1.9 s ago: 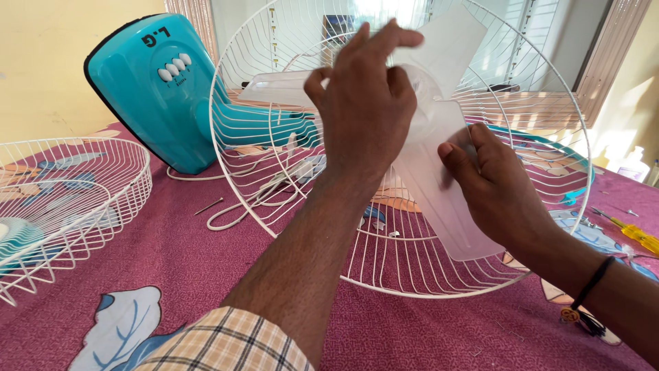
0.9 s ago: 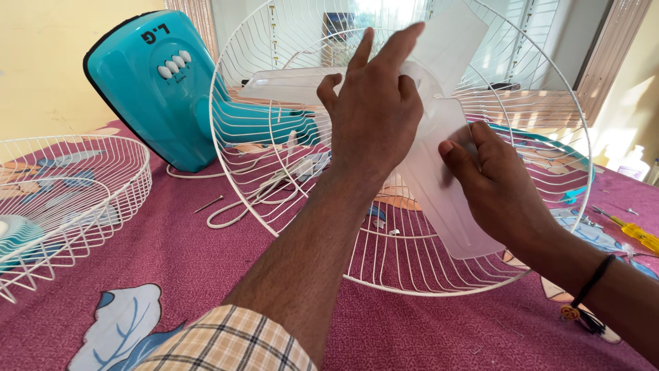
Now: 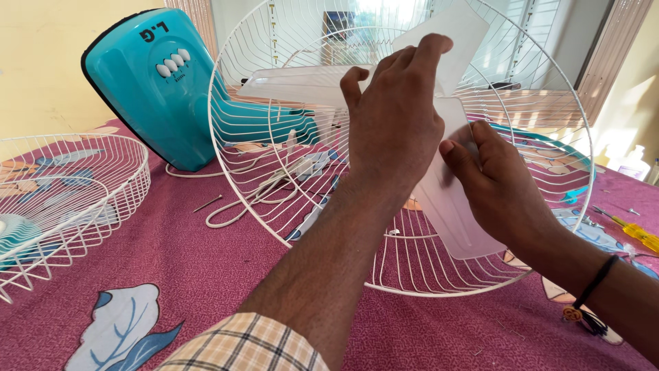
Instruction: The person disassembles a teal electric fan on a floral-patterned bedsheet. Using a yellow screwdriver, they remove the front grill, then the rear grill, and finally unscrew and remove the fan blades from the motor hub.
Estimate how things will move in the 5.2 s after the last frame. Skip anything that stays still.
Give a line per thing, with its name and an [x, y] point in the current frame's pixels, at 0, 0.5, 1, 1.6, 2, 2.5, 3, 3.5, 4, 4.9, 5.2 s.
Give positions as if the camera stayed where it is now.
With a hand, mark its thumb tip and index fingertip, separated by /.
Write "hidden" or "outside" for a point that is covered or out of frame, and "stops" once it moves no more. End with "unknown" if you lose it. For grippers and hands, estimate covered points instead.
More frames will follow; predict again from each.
white round blade cap nut: [407, 81] [405, 84] [366, 314] [366, 314] [366, 314] [375, 303] [547, 195] [607, 209] [568, 220] hidden hidden
translucent three-blade fan propeller: [443, 109] [438, 113] [434, 108] [398, 102] stops
left hand: [417, 108]/[440, 46] [420, 85]/[397, 14] [422, 115]/[413, 81] [402, 110]/[400, 98] [269, 97]/[253, 69] [270, 110]/[253, 83] [271, 119]/[228, 71] [441, 162]/[424, 105] [423, 186]/[412, 136] [330, 131]/[309, 109] [325, 130]/[305, 114]
right hand: [446, 144]/[453, 162] [444, 145]/[451, 162] [443, 145]/[451, 161] [455, 164]/[474, 125] [378, 271]/[376, 255] [372, 275]/[379, 291] [587, 193]/[561, 208] [641, 214]/[635, 213] [596, 224]/[606, 227] [478, 122]/[476, 128] [438, 81]/[435, 110]

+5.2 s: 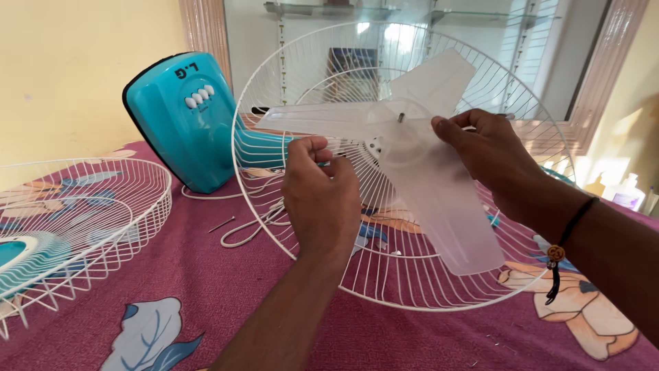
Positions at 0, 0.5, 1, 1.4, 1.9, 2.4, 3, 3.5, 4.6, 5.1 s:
translucent three-blade fan propeller: [404, 134] [401, 135] [400, 136] [401, 134] [408, 131] [410, 120] [411, 120] [411, 115] [410, 115] [435, 125]
left hand: [341, 158]/[323, 144] [338, 142]/[324, 143] [364, 125]/[364, 145] [355, 129]/[360, 146] [372, 129]/[363, 131] [375, 121]/[363, 109] [386, 116]/[349, 116] [417, 136]/[350, 109] [422, 154]/[352, 105] [430, 147]/[390, 113]
right hand: [441, 117]/[438, 141] [425, 136]/[423, 171] [421, 139]/[421, 164] [421, 137]/[423, 164] [433, 132]/[426, 157] [436, 129]/[425, 154] [441, 124]/[422, 151] [431, 128]/[417, 151] [436, 116]/[413, 137] [467, 128]/[439, 142]

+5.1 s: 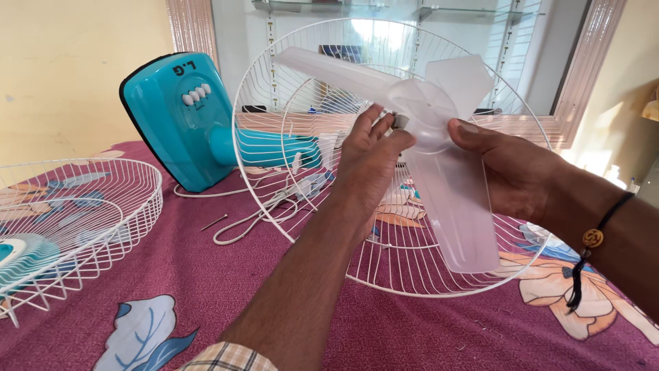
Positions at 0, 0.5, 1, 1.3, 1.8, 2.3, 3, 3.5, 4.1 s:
translucent three-blade fan propeller: [422, 115] [426, 115] [401, 112] [343, 114] [183, 91] outside outside outside outside
left hand: [417, 138]/[377, 105] [402, 121]/[398, 131] [364, 113]/[363, 124] [295, 114]/[304, 122] [111, 81]/[140, 88] outside outside outside outside/[9, 72]
right hand: [454, 118]/[426, 133] [456, 126]/[432, 132] [444, 118]/[422, 138] [412, 133]/[387, 157] [330, 172]/[317, 177] [108, 200]/[104, 212] [76, 184]/[78, 205] [65, 225]/[85, 234] [171, 175]/[158, 181]

